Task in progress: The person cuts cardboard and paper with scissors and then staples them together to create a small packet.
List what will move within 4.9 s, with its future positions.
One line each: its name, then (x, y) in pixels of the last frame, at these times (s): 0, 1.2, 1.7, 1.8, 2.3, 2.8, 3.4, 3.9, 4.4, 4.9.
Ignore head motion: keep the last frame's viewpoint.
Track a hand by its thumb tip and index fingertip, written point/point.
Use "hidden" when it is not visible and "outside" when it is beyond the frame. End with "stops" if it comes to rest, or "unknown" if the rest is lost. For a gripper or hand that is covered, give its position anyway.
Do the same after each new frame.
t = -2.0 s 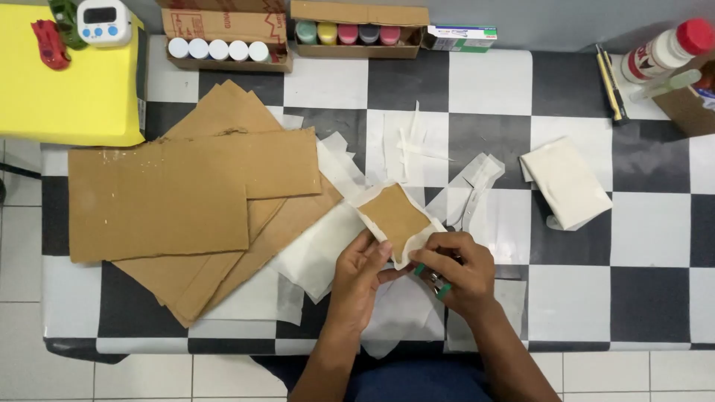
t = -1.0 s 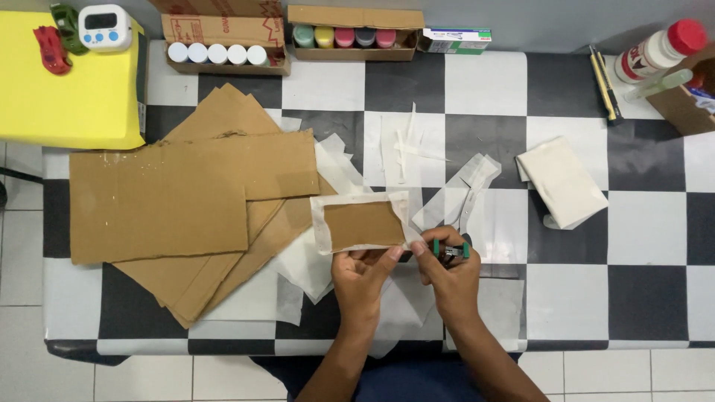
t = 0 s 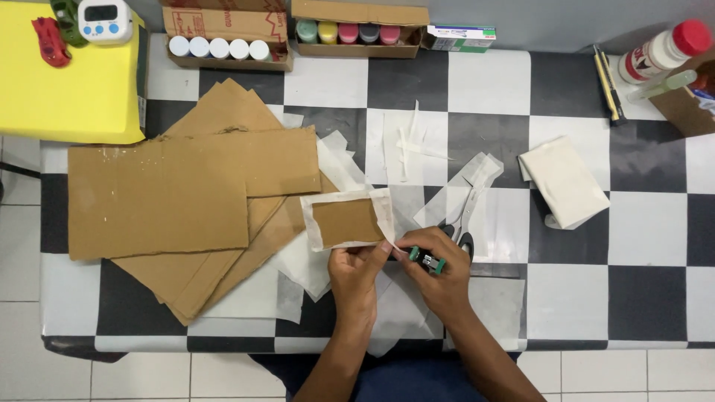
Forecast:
small cardboard packet wrapped in white paper: (347, 221) (352, 228) (352, 228) (351, 227) (345, 234) (350, 226) (374, 223) (358, 222) (363, 228) (353, 233)
green and silver stapler: (427, 260) (425, 276) (422, 280) (426, 278) (439, 248) (432, 253) (429, 296) (437, 267) stops
left hand: (394, 239)/(369, 220) (391, 241)/(370, 217) (395, 240)/(376, 219) (394, 241)/(374, 218) (391, 241)/(371, 214) (390, 238)/(392, 229) (405, 258)/(404, 250) (392, 253)/(383, 237) (395, 259)/(388, 242) (396, 260)/(380, 239)
right hand: (394, 250)/(398, 243) (404, 242)/(401, 244) (408, 245)/(398, 250) (407, 246)/(399, 250) (399, 244)/(403, 238) (394, 249)/(398, 245) (413, 254)/(419, 260) (403, 272)/(419, 247) (406, 259)/(411, 261) (400, 261)/(403, 259)

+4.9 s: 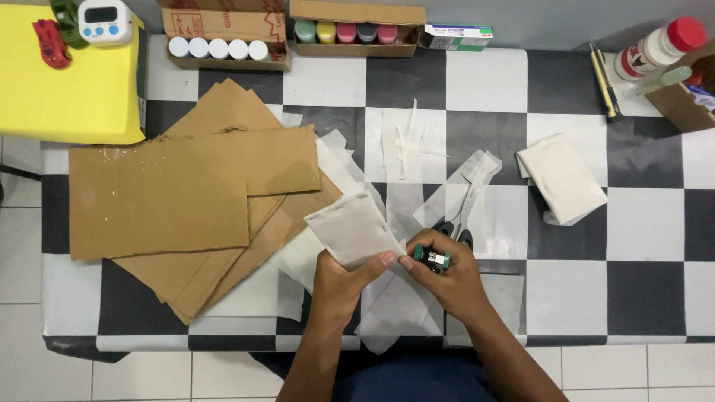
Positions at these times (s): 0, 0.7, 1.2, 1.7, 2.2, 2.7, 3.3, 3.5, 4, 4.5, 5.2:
small cardboard packet wrapped in white paper: (353, 230) (346, 239) (345, 245) (346, 249) (353, 242) (370, 219) (377, 217) (346, 196) (315, 205) (335, 206) (356, 214)
green and silver stapler: (432, 259) (403, 265) (403, 273) (402, 276) (405, 266) (402, 247) (403, 232) (404, 225) (397, 266) stops
black-handled scissors: (458, 223) (458, 223) (458, 223) (458, 223) (458, 223) (458, 223) (458, 223) (458, 223) (458, 225) (478, 228) (441, 266)
left hand: (395, 256)/(379, 236) (388, 256)/(371, 233) (390, 265)/(378, 242) (393, 267)/(382, 246) (378, 256)/(369, 219) (427, 256)/(408, 218) (414, 239)/(403, 214) (357, 227)/(355, 207) (350, 228)/(333, 209) (350, 234)/(345, 209) (369, 249)/(366, 225)
right hand: (400, 257)/(403, 255) (399, 276)/(392, 257) (390, 280)/(390, 262) (392, 280)/(393, 261) (396, 268)/(398, 254) (404, 245)/(400, 239) (402, 236)/(398, 236) (398, 244)/(397, 221) (442, 252)/(462, 241) (480, 266)/(478, 232) (447, 328)/(420, 266)

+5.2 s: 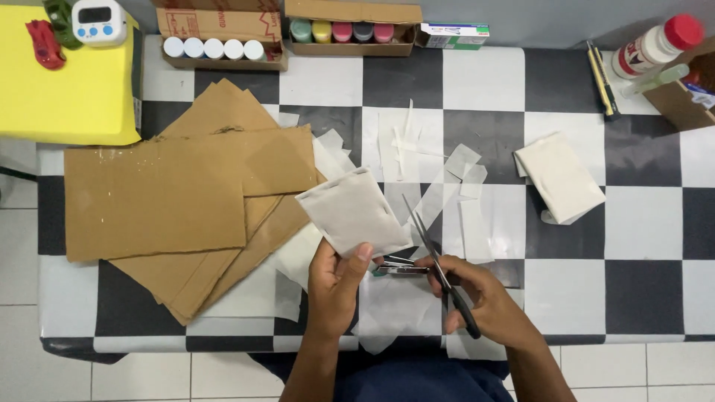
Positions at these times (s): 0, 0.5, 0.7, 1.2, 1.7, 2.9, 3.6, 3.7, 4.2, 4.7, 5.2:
small cardboard packet wrapped in white paper: (353, 213) (353, 215) (353, 215) (351, 214) (349, 215) (367, 215) (410, 245) (404, 252) (401, 232) (510, 184) (551, 160)
green and silver stapler: (399, 267) (399, 267) (399, 267) (399, 267) (399, 267) (399, 267) (399, 267) (399, 267) (399, 267) (399, 267) (424, 257)
black-handled scissors: (438, 266) (427, 275) (427, 275) (423, 270) (430, 263) (468, 214) stops
translucent white paper square: (483, 326) (483, 326) (483, 326) (483, 326) (483, 326) (483, 326) (483, 326) (483, 326) (483, 326) (483, 326) (498, 319)
left hand: (366, 249)/(363, 225) (366, 250)/(364, 231) (365, 249)/(365, 237) (362, 249)/(362, 232) (360, 246)/(363, 235) (381, 238)/(380, 231) (417, 252)/(399, 267) (414, 256)/(402, 262) (381, 238)/(378, 237) (376, 241)/(372, 222) (402, 270)/(399, 248)
right hand: (444, 328)/(417, 265) (442, 328)/(405, 273) (441, 328)/(403, 272) (440, 321)/(402, 277) (451, 317)/(406, 269) (470, 237)/(477, 219) (422, 256)/(430, 260) (415, 263)/(423, 264) (427, 244)/(437, 209) (543, 197)/(558, 177) (455, 321)/(475, 284)

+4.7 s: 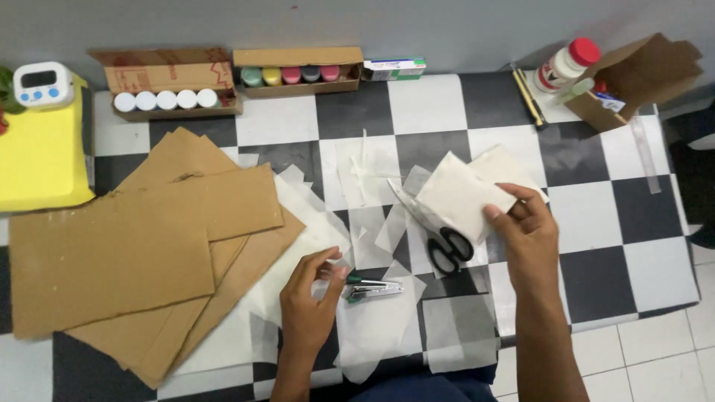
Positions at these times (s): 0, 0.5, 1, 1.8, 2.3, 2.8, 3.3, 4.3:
small cardboard packet wrapped in white paper: (463, 198) (493, 171) stops
green and silver stapler: (372, 288) (383, 281) (376, 274) (343, 284) stops
long notched cardboard sheet: (140, 248) (140, 248) (140, 248) (140, 248) (141, 253) (207, 266) (259, 207) (335, 136)
translucent white paper square: (460, 332) (456, 334) (429, 303) (423, 317) (404, 293) stops
left hand: (343, 269)/(338, 252) (374, 293)/(368, 273) (358, 284)/(353, 266) (287, 258)/(291, 243) (265, 236)/(235, 179) (323, 306)/(326, 225) (381, 351)/(359, 354) (349, 274)/(344, 254)
right hand: (488, 208)/(499, 188) (432, 335)/(445, 297) (437, 276)/(432, 257) (412, 289)/(409, 289) (402, 267)/(397, 253) (382, 272)/(372, 238) (416, 259)/(410, 232) (386, 280)/(379, 250)

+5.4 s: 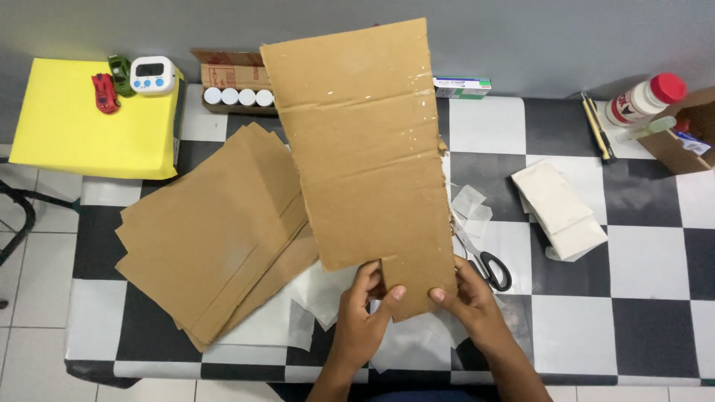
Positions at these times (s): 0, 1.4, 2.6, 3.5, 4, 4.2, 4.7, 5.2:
black-handled scissors: (476, 255) (484, 253) (501, 270) (501, 275) (462, 306) (441, 334) (439, 325) (431, 314)
long notched cardboard sheet: (364, 162) (268, 248) (282, 249) (340, 180) (311, 139) (261, 129) (309, 132) (308, 131)
left hand: (401, 288)/(392, 262) (325, 283)/(322, 260) (370, 273)/(350, 244) (342, 288)/(333, 262) (384, 283)/(360, 256) (364, 268)/(334, 236) (387, 271)/(359, 242) (388, 269)/(357, 238)
right hand: (435, 291)/(434, 255) (490, 289)/(496, 265) (466, 309)/(477, 263) (456, 306)/(468, 283) (450, 351)/(434, 295) (441, 380)/(417, 331) (439, 366)/(408, 319) (417, 348)/(402, 295)

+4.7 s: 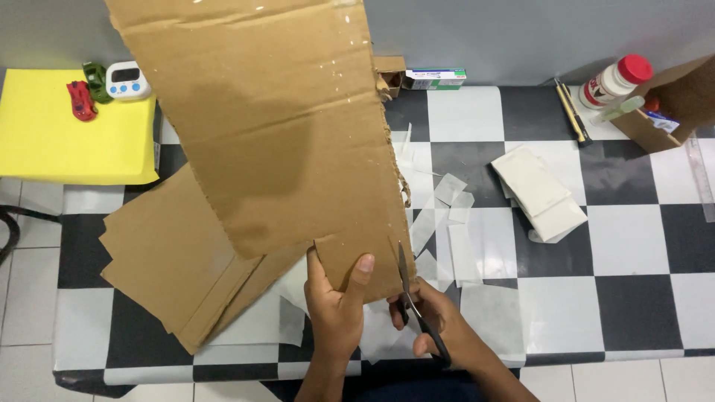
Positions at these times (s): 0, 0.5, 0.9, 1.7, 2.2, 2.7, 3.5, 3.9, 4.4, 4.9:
black-handled scissors: (409, 300) (406, 294) (407, 294) (410, 291) (416, 287) (425, 281) (428, 271) (426, 268) (442, 269) (451, 291)
long notched cardboard sheet: (279, 123) (279, 122) (281, 126) (296, 126) (312, 125) (333, 129) (344, 135) (339, 139) (315, 156) (275, 196)
left hand: (366, 257)/(339, 232) (367, 256)/(338, 229) (370, 256)/(343, 233) (379, 260)/(356, 243) (385, 258)/(365, 238) (397, 265)/(378, 247) (401, 268)/(380, 246) (401, 271)/(379, 247) (265, 303)/(349, 261) (304, 266)/(287, 229)
right hand: (420, 346)/(392, 306) (398, 331)/(385, 283) (398, 330)/(391, 292) (398, 328)/(392, 283) (400, 323)/(394, 279) (405, 317)/(398, 270) (410, 306)/(405, 254) (411, 302)/(406, 252) (432, 302)/(415, 252) (454, 334)/(435, 286)

